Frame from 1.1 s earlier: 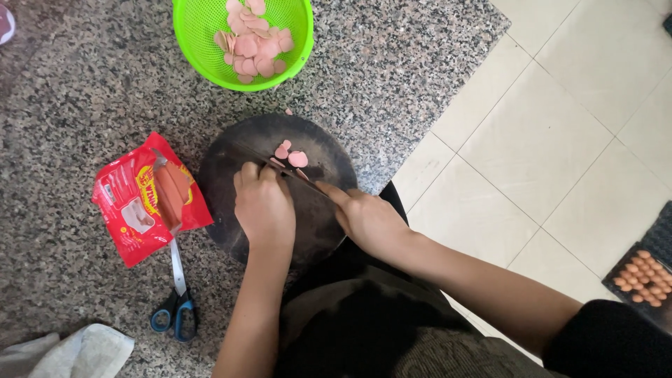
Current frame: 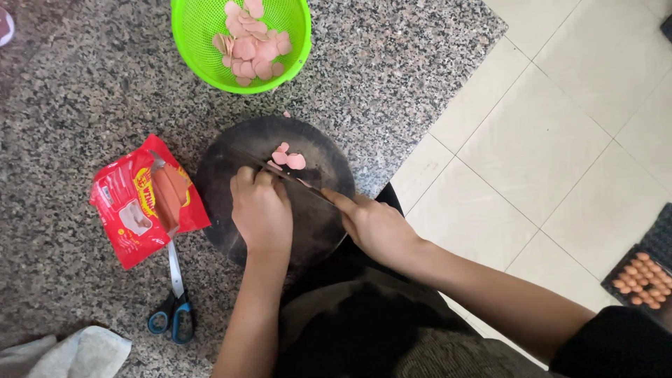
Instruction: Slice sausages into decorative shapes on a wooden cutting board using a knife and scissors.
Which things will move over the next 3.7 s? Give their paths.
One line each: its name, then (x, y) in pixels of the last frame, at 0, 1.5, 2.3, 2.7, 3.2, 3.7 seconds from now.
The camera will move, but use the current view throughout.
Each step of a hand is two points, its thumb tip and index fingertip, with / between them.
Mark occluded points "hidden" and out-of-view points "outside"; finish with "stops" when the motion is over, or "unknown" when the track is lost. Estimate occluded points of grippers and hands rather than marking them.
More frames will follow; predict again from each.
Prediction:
large knife with wooden handle: (297, 182) (294, 189) (355, 118) (349, 116) (363, 112) (353, 104)
handful of pink sausage slices: (289, 158) (289, 158) (288, 151) (294, 148) (231, 42) hidden
left hand: (276, 180)/(272, 175) (284, 182)/(266, 181) (298, 161)/(275, 133) (303, 156)/(288, 150) (236, 39)/(228, 30) (286, 141)/(272, 132)
right hand: (343, 217)/(328, 188) (324, 222)/(308, 185) (380, 165)/(390, 125) (373, 160)/(385, 122) (380, 155)/(393, 125) (372, 148)/(384, 117)

